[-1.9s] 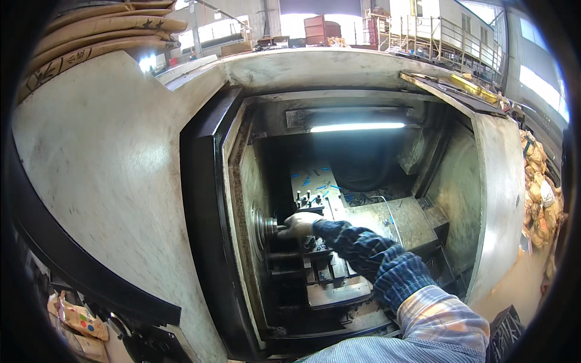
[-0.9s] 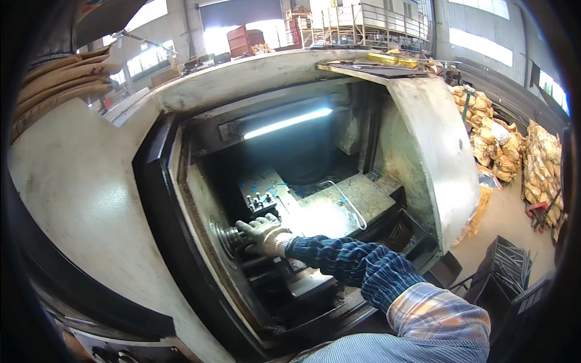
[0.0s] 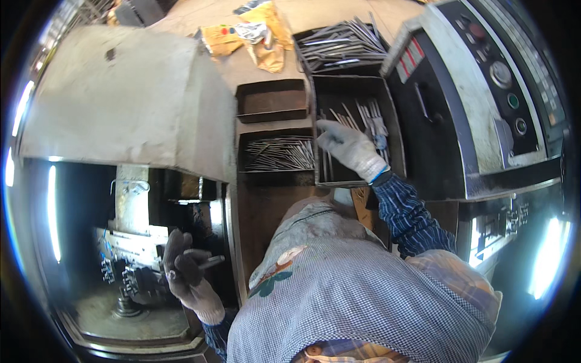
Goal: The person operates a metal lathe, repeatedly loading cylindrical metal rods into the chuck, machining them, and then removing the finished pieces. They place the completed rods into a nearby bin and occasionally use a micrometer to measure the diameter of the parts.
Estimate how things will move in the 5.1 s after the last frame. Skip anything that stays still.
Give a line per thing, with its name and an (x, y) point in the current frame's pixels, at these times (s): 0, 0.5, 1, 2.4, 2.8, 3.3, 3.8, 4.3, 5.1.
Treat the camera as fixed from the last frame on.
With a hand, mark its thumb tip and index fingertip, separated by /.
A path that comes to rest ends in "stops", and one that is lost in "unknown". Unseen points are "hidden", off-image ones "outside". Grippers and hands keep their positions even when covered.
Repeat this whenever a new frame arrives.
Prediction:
machined steel rod: (200, 267) (285, 166) (283, 162) (258, 155) (253, 161) (244, 169) (260, 138) (321, 154) hidden
bundle of steel rods: (327, 159) (327, 159) (327, 159) (320, 137) (322, 136) (325, 140) (329, 144) (373, 129) (489, 276)
left hand: (174, 262)/(174, 235) (286, 165)/(273, 151) (278, 161)/(272, 156) (255, 150)/(251, 150) (246, 157)/(244, 157) (237, 164)/(237, 165) (249, 135)/(253, 135) (311, 173)/(324, 162) (327, 206)/(337, 194)
right hand: (320, 144)/(319, 127) (381, 168)/(384, 162) (323, 161)/(339, 154) (320, 162)/(327, 157) (322, 162)/(329, 157) (323, 164)/(330, 163) (324, 159)/(330, 158) (357, 175)/(361, 165) (432, 289)/(443, 275)

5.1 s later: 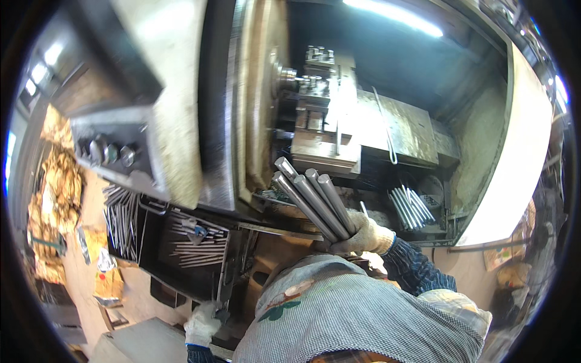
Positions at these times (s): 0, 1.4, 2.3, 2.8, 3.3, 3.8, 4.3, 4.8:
bundle of steel rods: (318, 205) (414, 209) (407, 211) (404, 207) stops
plain steel rod: hidden hidden (414, 173) (375, 116) (352, 129) (334, 126) (340, 126) (340, 126)
plain steel rod: hidden hidden (424, 171) (383, 135) (373, 148) (382, 143) (388, 149) (371, 140)
machined steel rod: (300, 80) (300, 80) (300, 80) (300, 80) (300, 80) (300, 80) (300, 80) (317, 83)
left hand: (227, 316)/(220, 303) (413, 199)/(424, 190) (423, 178)/(428, 170) (380, 155)/(397, 134) (348, 167)/(367, 154) (326, 163)/(340, 160) (349, 114)/(355, 109) (292, 75)/(288, 70)
right hand: (332, 252)/(324, 229) (397, 198)/(397, 192) (405, 208)/(397, 206) (407, 206)/(391, 201) (380, 134)/(368, 135) (382, 155)/(374, 153) (385, 165)/(386, 156) (376, 160)/(379, 142)

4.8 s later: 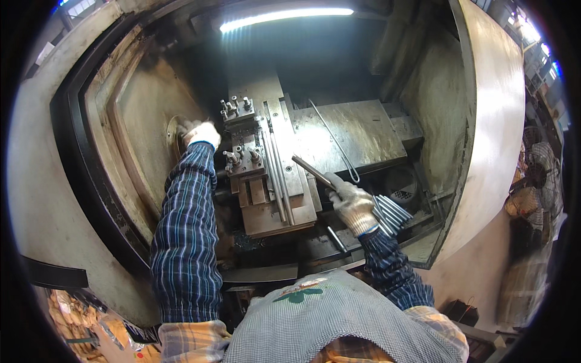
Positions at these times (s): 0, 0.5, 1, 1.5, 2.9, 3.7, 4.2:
plain steel rod: (318, 175) (336, 191) (354, 152) (293, 121) (215, 142) (210, 143) (212, 137)
machined steel rod: (238, 133) (258, 125) (277, 56) (108, 298) (107, 319) (113, 318) (114, 307)
left hand: (212, 134)/(207, 127) (250, 135)/(257, 130) (280, 80)/(271, 57) (105, 303)/(102, 272) (97, 324)/(90, 315) (102, 325)/(93, 318) (107, 309)/(92, 305)
right hand: (330, 195)/(327, 175) (344, 210)/(346, 191) (348, 146)/(333, 148) (290, 104)/(288, 137) (222, 143)/(223, 139) (214, 146)/(215, 140) (213, 150)/(210, 129)

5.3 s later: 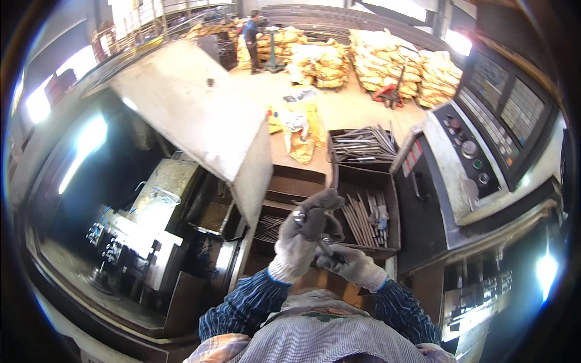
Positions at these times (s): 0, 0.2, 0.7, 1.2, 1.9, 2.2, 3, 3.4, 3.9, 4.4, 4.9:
machined steel rod: hidden hidden (96, 260) (96, 260) hidden hidden (118, 239) hidden hidden hidden hidden
machined steel rod: (316, 238) (246, 241) (182, 247) (156, 234) (130, 249) (163, 231) (178, 232) (119, 238) (111, 257) (113, 260) (106, 273)
left hand: (318, 211)/(328, 195) (216, 215)/(230, 198) (129, 233)/(136, 223) (100, 242)/(98, 241) (95, 248)/(92, 250) (110, 273)/(106, 275) (129, 208)/(118, 201) unknown
right hand: (324, 268)/(321, 253) (277, 267)/(269, 257) (222, 251)/(223, 248) (171, 230)/(176, 233) (142, 241)/(145, 241) (174, 229)/(178, 230) (195, 229)/(203, 232) (133, 229)/(139, 229) (116, 242)/(119, 237) (119, 243)/(119, 239) (117, 278)/(114, 271)

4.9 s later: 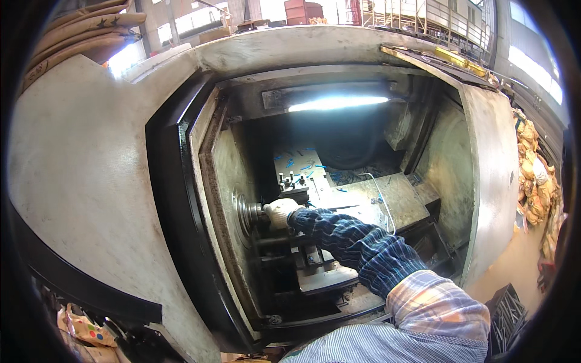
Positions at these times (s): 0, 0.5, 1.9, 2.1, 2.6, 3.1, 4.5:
left hand: (128, 343)/(109, 329) (142, 309)/(115, 289) (469, 243)/(480, 229) (471, 236)/(480, 222) (466, 239)/(479, 222) (464, 239)/(475, 221) (473, 239)/(477, 226)
right hand: (270, 228)/(272, 218) (272, 221)/(266, 212) (448, 355)/(450, 349) outside outside outside (445, 349)/(444, 350)

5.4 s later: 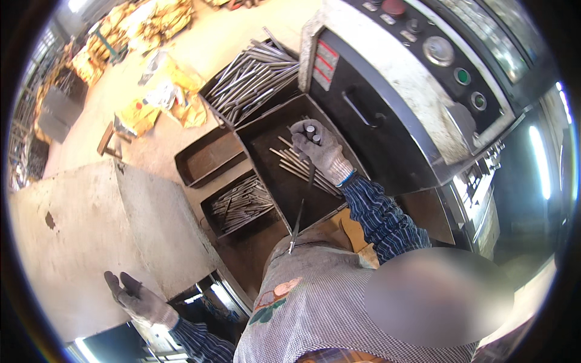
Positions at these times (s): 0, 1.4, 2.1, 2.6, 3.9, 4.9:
plain steel rod: (310, 132) (461, 226) (488, 227) (490, 233) (477, 213) (479, 226)
plain steel rod: (317, 139) (483, 227) (504, 232) (505, 237) (485, 217) (486, 219)
left hand: (122, 279)/(108, 270) (463, 200)/(477, 195) (511, 224)/(508, 217) (515, 219)/(517, 213) (504, 171)/(502, 172) (472, 134)/(472, 125)
right hand: (294, 139)/(295, 133) (458, 248)/(455, 246) (462, 249)/(460, 244) (466, 254)/(458, 248) (468, 226)/(462, 230) (470, 247)/(466, 249)

